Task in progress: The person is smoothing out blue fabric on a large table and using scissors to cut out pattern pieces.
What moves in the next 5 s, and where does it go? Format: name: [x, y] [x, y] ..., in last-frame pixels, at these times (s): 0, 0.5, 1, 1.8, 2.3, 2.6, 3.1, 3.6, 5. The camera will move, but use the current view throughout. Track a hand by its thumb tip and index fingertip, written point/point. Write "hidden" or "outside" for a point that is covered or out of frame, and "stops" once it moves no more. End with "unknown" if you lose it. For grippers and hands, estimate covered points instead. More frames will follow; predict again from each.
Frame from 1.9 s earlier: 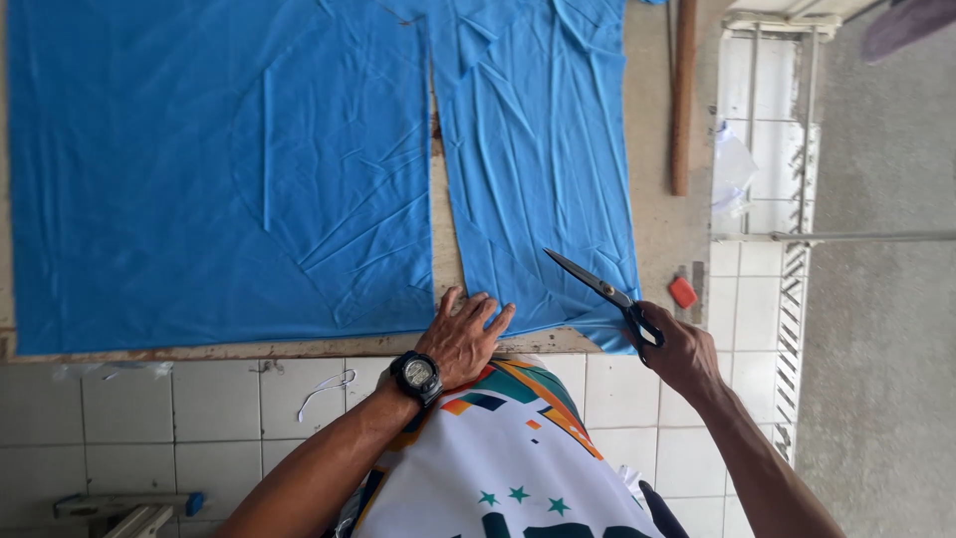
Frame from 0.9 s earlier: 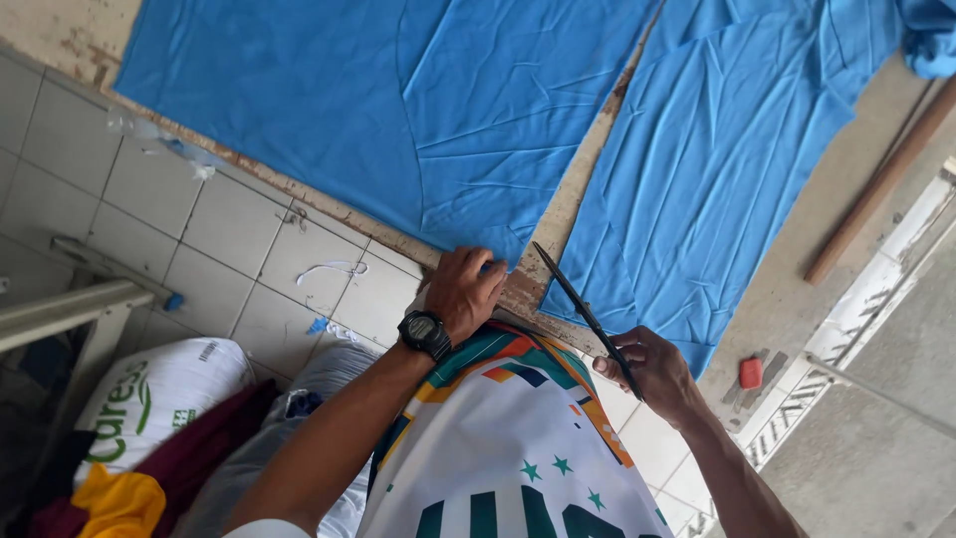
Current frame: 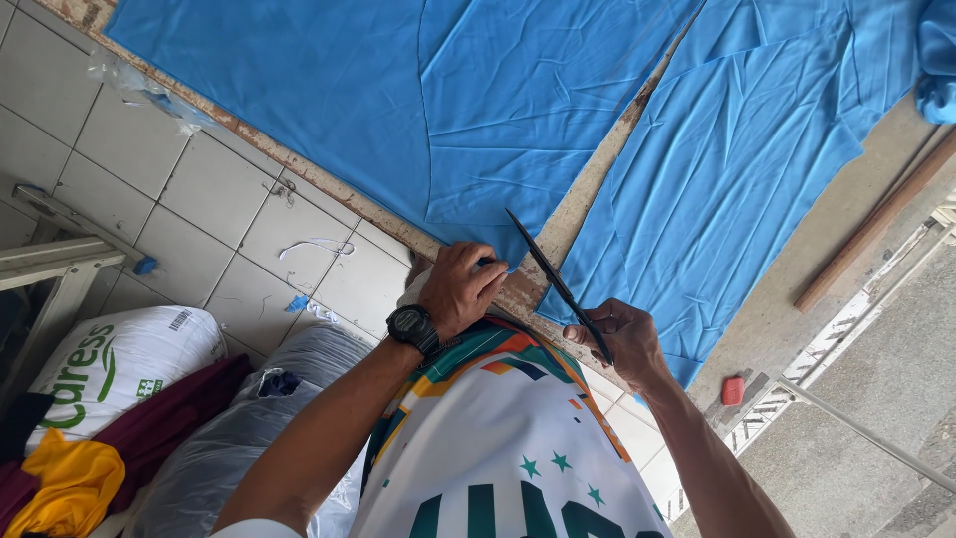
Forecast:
black tailor's scissors: [557, 284] [548, 270] [564, 278] [562, 221] [540, 224] [524, 225] [501, 224] [484, 223] [911, 513]
left hand: [502, 274]/[504, 268] [503, 273]/[506, 269] [510, 277]/[510, 264] [518, 284]/[515, 257] [521, 286]/[517, 255] [520, 287]/[518, 255] [520, 287]/[518, 256] [520, 287]/[518, 256] [806, 318]/[840, 292]
right hand: [569, 331]/[586, 320] [558, 315]/[573, 306] [587, 320]/[597, 316] [601, 252]/[604, 226] [574, 258]/[580, 232] [556, 254]/[562, 229] [535, 255]/[544, 230] [520, 251]/[531, 225] outside

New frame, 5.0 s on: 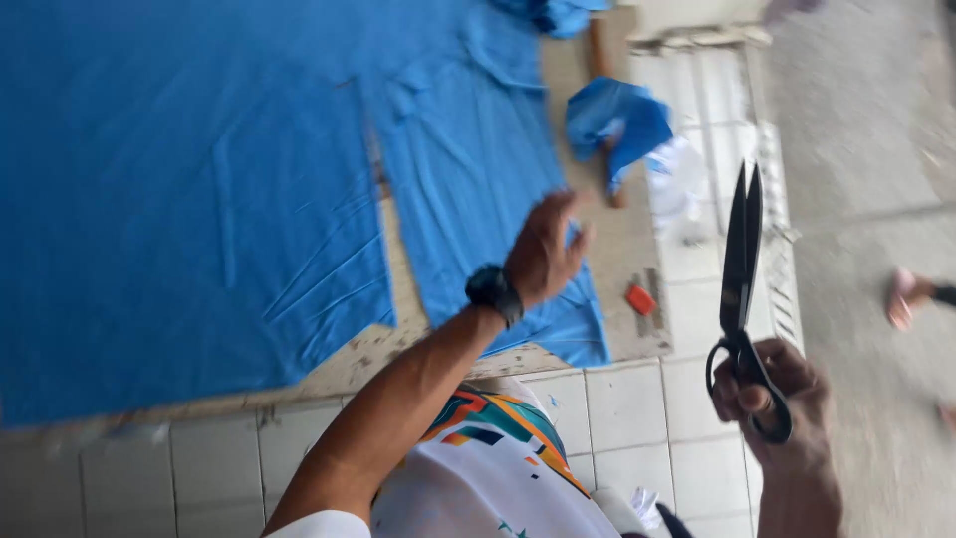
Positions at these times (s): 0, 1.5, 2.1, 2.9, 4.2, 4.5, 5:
black tailor's scissors: [738, 306] [328, 408] [320, 392] [314, 360] [274, 324] [259, 314] [228, 304]
small blue fabric scrap: [617, 123] hidden hidden [502, 147] stops
left hand: [589, 227]/[586, 196] [286, 392]/[292, 374] [282, 392]/[288, 377] [280, 393]/[286, 381] [279, 391]/[285, 377] [273, 396]/[278, 379] [249, 408]/[263, 386]
right hand: [750, 399]/[746, 363] [314, 455]/[344, 434] [308, 434]/[339, 425] [310, 400]/[343, 391] [270, 367]/[306, 354] [258, 359]/[287, 348] [215, 347]/[257, 341]

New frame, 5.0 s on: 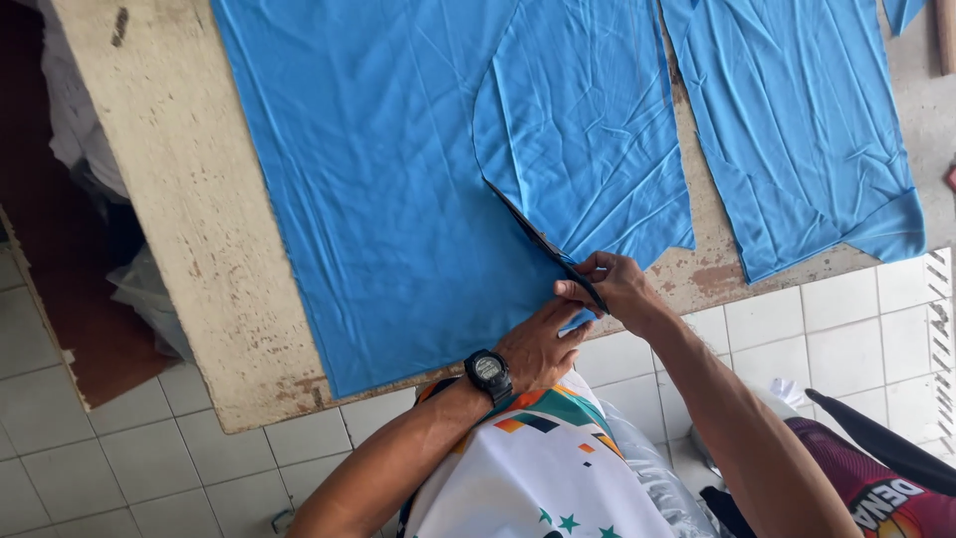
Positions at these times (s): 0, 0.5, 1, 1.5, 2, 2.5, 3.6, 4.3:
black tailor's scissors: [544, 244] [546, 247] [546, 248] [528, 241] [504, 228] [485, 208] [465, 152] [462, 119]
left hand: [581, 346]/[598, 322] [497, 259]/[498, 242] [501, 251]/[478, 203] [502, 250]/[474, 192] [499, 248]/[470, 192] [461, 235]/[461, 194] [425, 153]/[392, 66] [424, 159]/[391, 67]
right hand: [556, 289]/[574, 279] [558, 290]/[575, 281] [555, 288]/[573, 279] [533, 286]/[554, 280] [496, 267]/[518, 270] [471, 245]/[494, 257] [440, 176]/[454, 209] [432, 134]/[443, 177]

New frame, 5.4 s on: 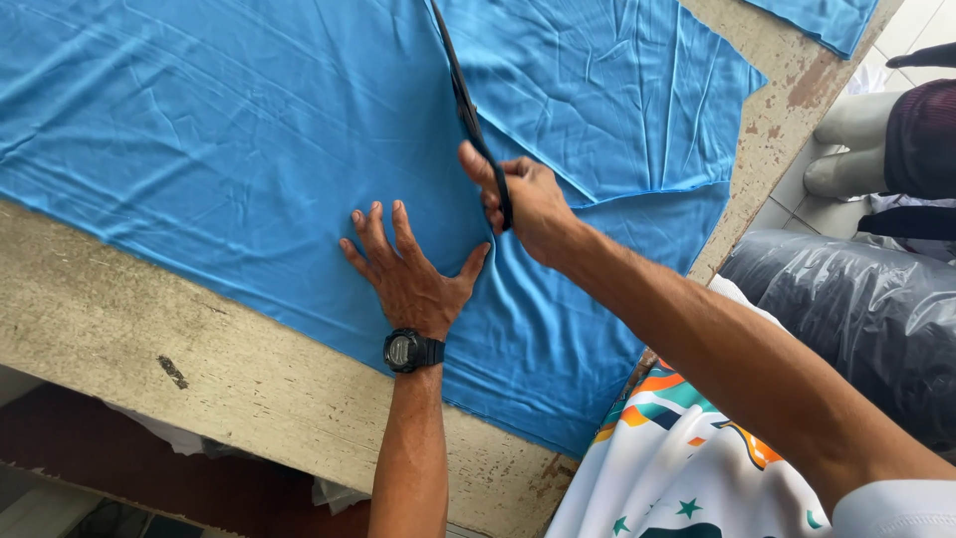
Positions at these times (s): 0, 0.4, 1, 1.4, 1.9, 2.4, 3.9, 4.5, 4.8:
black tailor's scissors: [469, 114] [464, 84] [461, 43] [454, 9] outside [653, 64] outside outside outside
left hand: [488, 239]/[394, 202] [488, 241]/[396, 203] [489, 244]/[398, 199] [490, 245]/[399, 201] [491, 246]/[400, 202] [491, 241]/[401, 199] outside outside outside
right hand: [461, 147]/[488, 176] [456, 105]/[489, 136] [460, 74]/[501, 101] [452, 45]/[501, 71] [446, 13]/[501, 32] [693, 103]/[720, 113] outside outside outside

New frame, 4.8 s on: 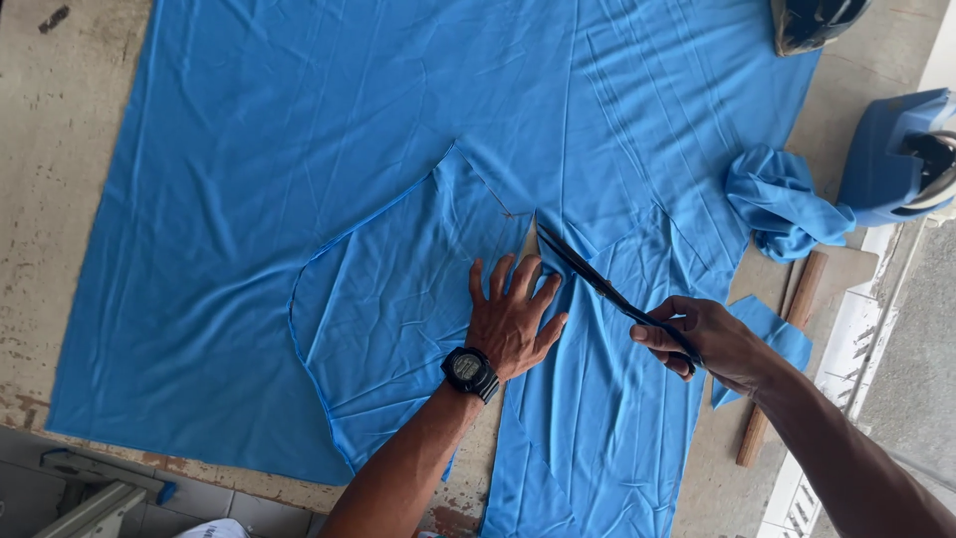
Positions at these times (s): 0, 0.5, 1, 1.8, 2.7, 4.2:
black tailor's scissors: [612, 294] [609, 218] [587, 216] [591, 210] [575, 218] [534, 239]
left hand: [563, 312]/[555, 279] [562, 320]/[554, 277] [562, 319]/[554, 277] [561, 317]/[553, 277] [559, 316]/[552, 276] [545, 318]/[536, 285]
right hand: [632, 332]/[643, 331] [659, 248]/[645, 230] [635, 238]/[620, 224] [637, 231]/[632, 218] [619, 240]/[613, 228] [541, 277]/[561, 278]

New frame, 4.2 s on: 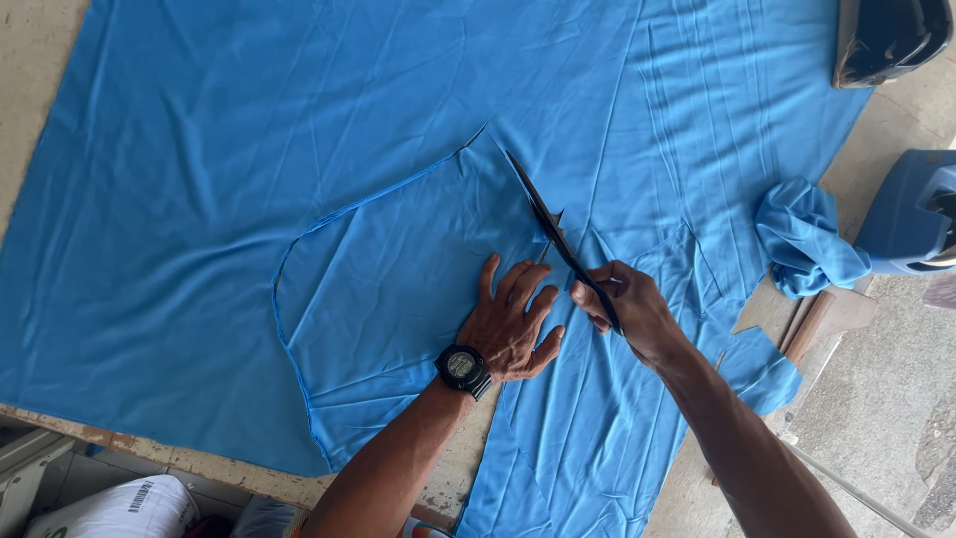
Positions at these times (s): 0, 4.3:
left hand: [559, 327]/[556, 292] [247, 513]/[275, 466]
right hand: [565, 285]/[580, 286] [299, 452]/[297, 417]

